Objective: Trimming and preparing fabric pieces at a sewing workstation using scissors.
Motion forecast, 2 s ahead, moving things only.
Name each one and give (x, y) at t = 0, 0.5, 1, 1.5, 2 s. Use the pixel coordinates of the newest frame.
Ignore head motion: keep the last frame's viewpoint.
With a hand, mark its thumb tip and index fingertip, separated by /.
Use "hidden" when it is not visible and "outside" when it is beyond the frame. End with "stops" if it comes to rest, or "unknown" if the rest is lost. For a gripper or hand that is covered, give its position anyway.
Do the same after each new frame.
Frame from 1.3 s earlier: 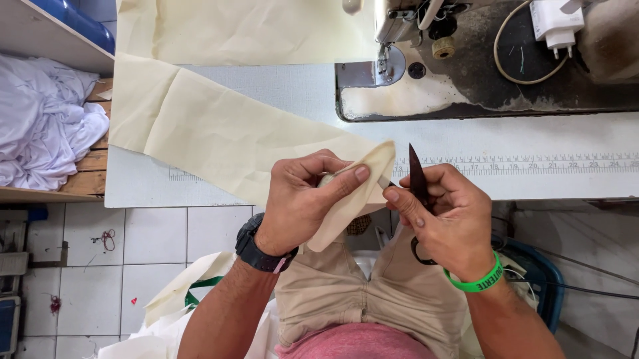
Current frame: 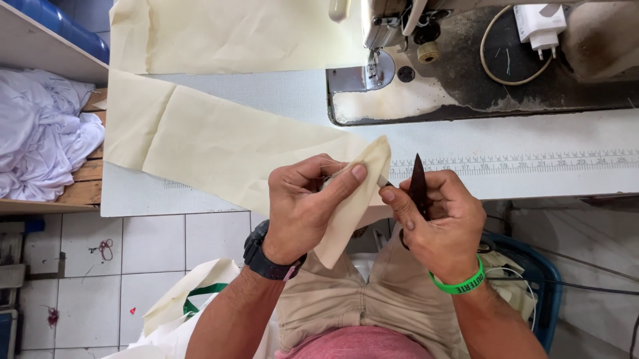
dark metal scissors: (417, 197) (416, 195) (419, 203) (421, 206) (425, 209)
left hand: (360, 168)/(357, 182) (361, 169)/(355, 168) (347, 177)/(356, 175) (346, 198)/(369, 210) (366, 195)/(361, 170)
right hand: (386, 190)/(405, 189) (387, 189)/(405, 187) (390, 199)/(404, 193) (396, 203)/(408, 198) (393, 209)/(411, 202)

